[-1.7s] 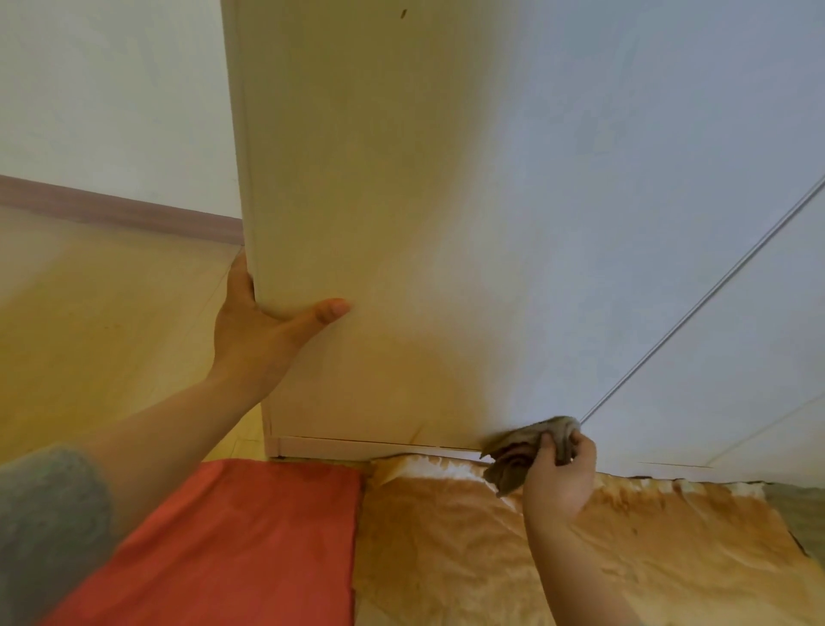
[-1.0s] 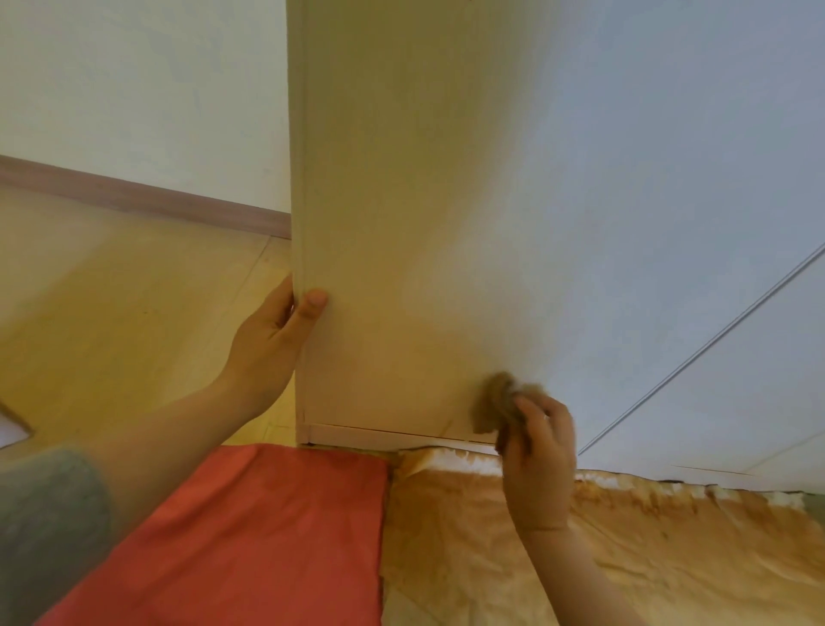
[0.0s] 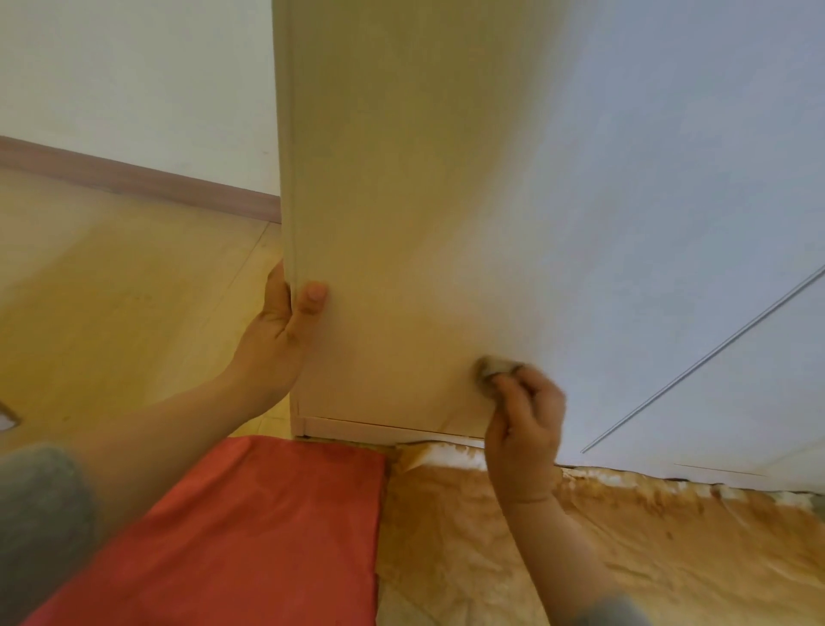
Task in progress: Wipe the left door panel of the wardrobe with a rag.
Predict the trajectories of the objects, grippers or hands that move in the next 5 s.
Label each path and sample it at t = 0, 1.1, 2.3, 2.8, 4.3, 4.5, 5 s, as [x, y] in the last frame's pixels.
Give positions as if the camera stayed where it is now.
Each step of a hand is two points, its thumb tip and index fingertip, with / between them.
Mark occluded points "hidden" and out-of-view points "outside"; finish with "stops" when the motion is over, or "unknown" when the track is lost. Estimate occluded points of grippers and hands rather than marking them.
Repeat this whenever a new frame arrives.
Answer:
gray cleaning rag: [498, 376] [464, 299] [320, 318] [304, 409] [438, 433] [469, 438] [545, 450]
left hand: [314, 285]/[308, 254] [304, 276]/[310, 244] [263, 255]/[305, 261] [269, 261]/[307, 267] [371, 370]/[291, 286] [373, 371]/[293, 294] [378, 366]/[290, 302]
right hand: [511, 385]/[497, 372] [488, 311]/[481, 286] [337, 326]/[330, 310] [314, 419]/[303, 407] [457, 441]/[441, 434] [489, 449]/[471, 438] [557, 460]/[546, 449]

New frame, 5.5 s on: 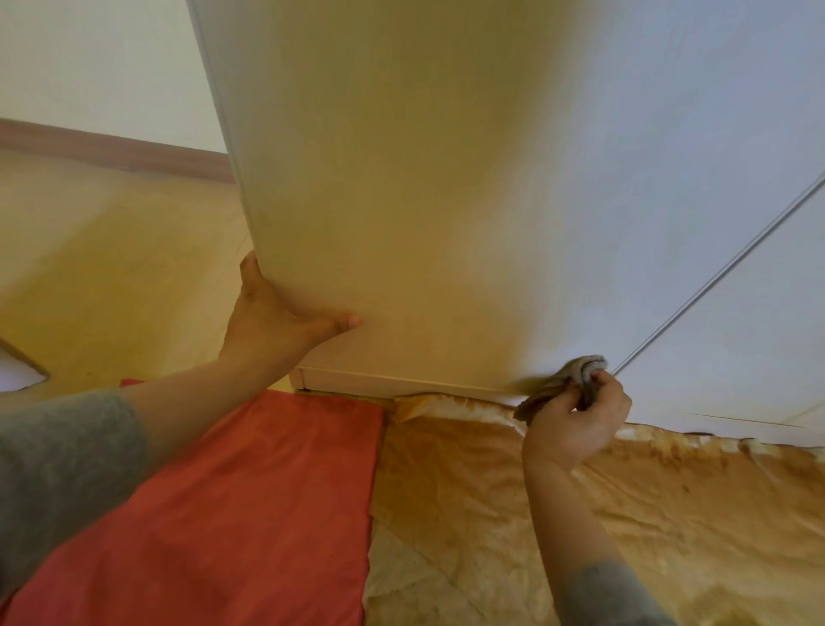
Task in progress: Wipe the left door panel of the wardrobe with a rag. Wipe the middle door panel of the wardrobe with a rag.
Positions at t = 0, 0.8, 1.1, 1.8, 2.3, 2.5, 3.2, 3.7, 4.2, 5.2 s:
gray cleaning rag: [565, 383] [324, 342] [276, 351] [374, 437] [356, 384] [247, 80] hidden hidden hidden hidden
left hand: [360, 317]/[274, 251] [207, 386]/[183, 286] [186, 402]/[172, 314] [242, 428]/[244, 409] [134, 359]/[150, 350] outside unknown
right hand: [577, 391]/[587, 368] [334, 350]/[325, 332] [277, 351]/[281, 337] [383, 424]/[364, 400] [386, 363]/[354, 317] [361, 83]/outside unknown

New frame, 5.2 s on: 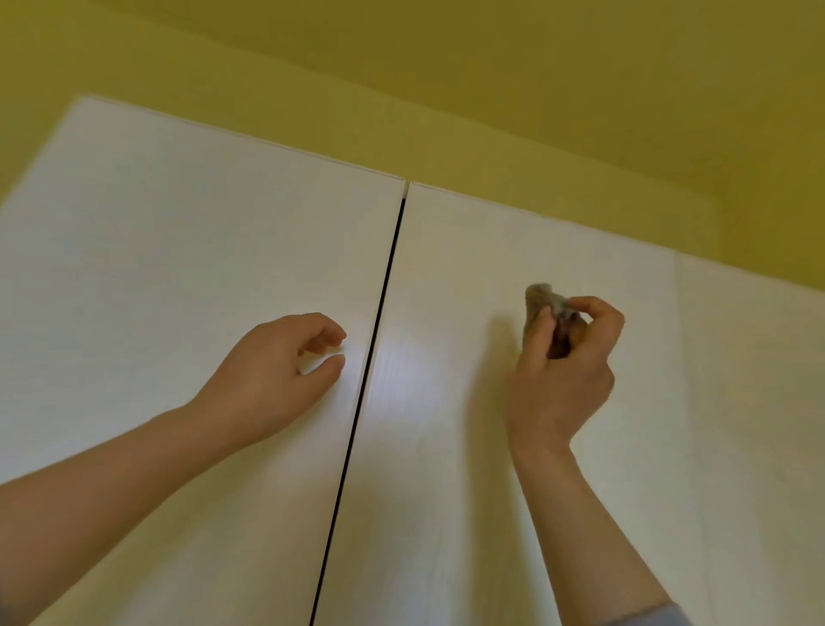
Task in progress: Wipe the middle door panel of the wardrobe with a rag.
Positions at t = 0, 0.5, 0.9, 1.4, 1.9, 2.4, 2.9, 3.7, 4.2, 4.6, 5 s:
gray cleaning rag: [547, 316] [464, 373] [452, 369] [452, 385] [471, 331] [425, 212] [479, 233] [529, 232] [521, 344] [562, 263] [582, 302]
left hand: [337, 354]/[346, 340] [323, 368]/[333, 358] [321, 365]/[331, 355] [328, 363]/[336, 359] [332, 340]/[339, 324] [323, 311]/[321, 277] [355, 310]/[320, 288] [415, 325]/[367, 275] stops
right hand: [551, 312]/[561, 306] [473, 349]/[455, 325] [456, 348]/[443, 353] [457, 383]/[454, 339] [485, 316]/[482, 294] [435, 198]/[424, 190] [495, 219]/[483, 209] [548, 214]/[536, 205] [541, 330]/[517, 315] [582, 256]/[567, 245] [599, 294]/[582, 278]

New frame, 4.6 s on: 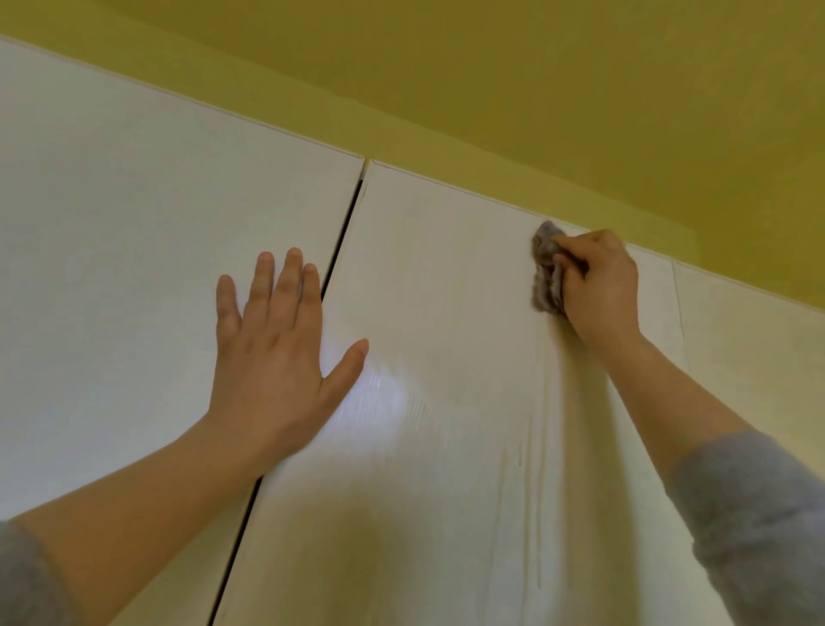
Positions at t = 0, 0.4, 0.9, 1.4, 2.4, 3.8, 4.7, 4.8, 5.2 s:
gray cleaning rag: [548, 267] [572, 312] [582, 362] [639, 277] [659, 400] [312, 440] [388, 504] [377, 586] [516, 344]
left hand: [361, 334]/[306, 262] [362, 335]/[305, 263] [360, 335]/[303, 261] [364, 339]/[306, 266] [360, 334]/[300, 268] [195, 442]/[193, 353] stops
right hand: [572, 258]/[554, 246] [593, 302]/[573, 282] [612, 359]/[580, 335] [670, 271]/[641, 267] [694, 412]/[669, 377] [335, 427]/[321, 400] [427, 491]/[400, 476] [417, 567]/[394, 531] [544, 331]/[539, 321]

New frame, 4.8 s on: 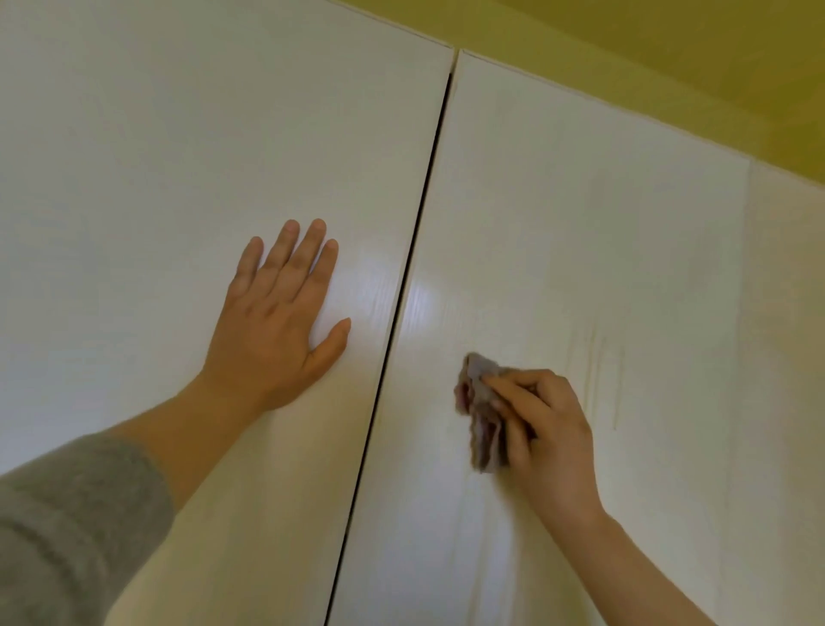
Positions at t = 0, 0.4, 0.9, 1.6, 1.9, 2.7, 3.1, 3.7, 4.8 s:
gray cleaning rag: [481, 409] [593, 238] [576, 340] [592, 387] [655, 270] [679, 294] [657, 420] [718, 347] [530, 398]
left hand: [343, 312]/[324, 240] [344, 312]/[325, 239] [342, 313]/[324, 239] [403, 339]/[367, 273] [410, 346]/[369, 272] [408, 347]/[368, 272] [407, 348]/[367, 271] [407, 345]/[363, 271] [316, 458]/[289, 381]
right hand: [512, 397]/[490, 376] [623, 225]/[617, 217] [600, 344]/[592, 321] [614, 379]/[602, 364] [684, 265]/[672, 250] [708, 293]/[700, 278] [686, 418]/[679, 400] [728, 362]/[730, 335] [550, 402]/[547, 370]

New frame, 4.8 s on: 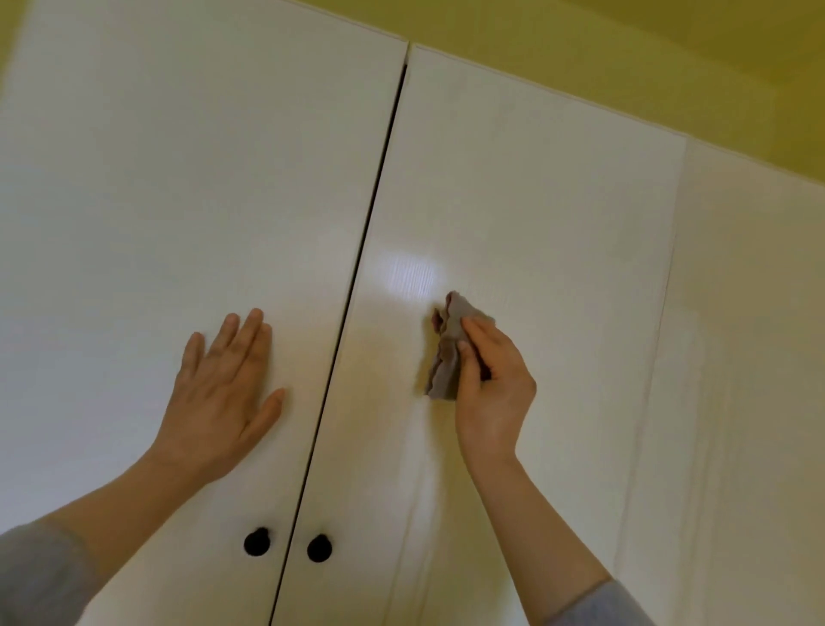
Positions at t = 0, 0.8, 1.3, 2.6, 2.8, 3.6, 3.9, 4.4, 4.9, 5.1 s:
gray cleaning rag: [451, 343] [342, 374] [339, 418] [461, 382] [462, 389] [447, 407] [475, 435] [468, 451] [533, 345] [507, 460]
left hand: [281, 386]/[263, 329] [272, 388]/[255, 326] [273, 387]/[256, 324] [312, 375]/[256, 325] stops
right hand: [467, 346]/[465, 321] [342, 367]/[348, 355] [344, 406]/[341, 395] [469, 395]/[461, 371] [472, 396]/[469, 368] [456, 395]/[455, 394] [489, 421]/[483, 424] [480, 443]/[477, 450] [551, 331]/[550, 338] [522, 452]/[520, 457]

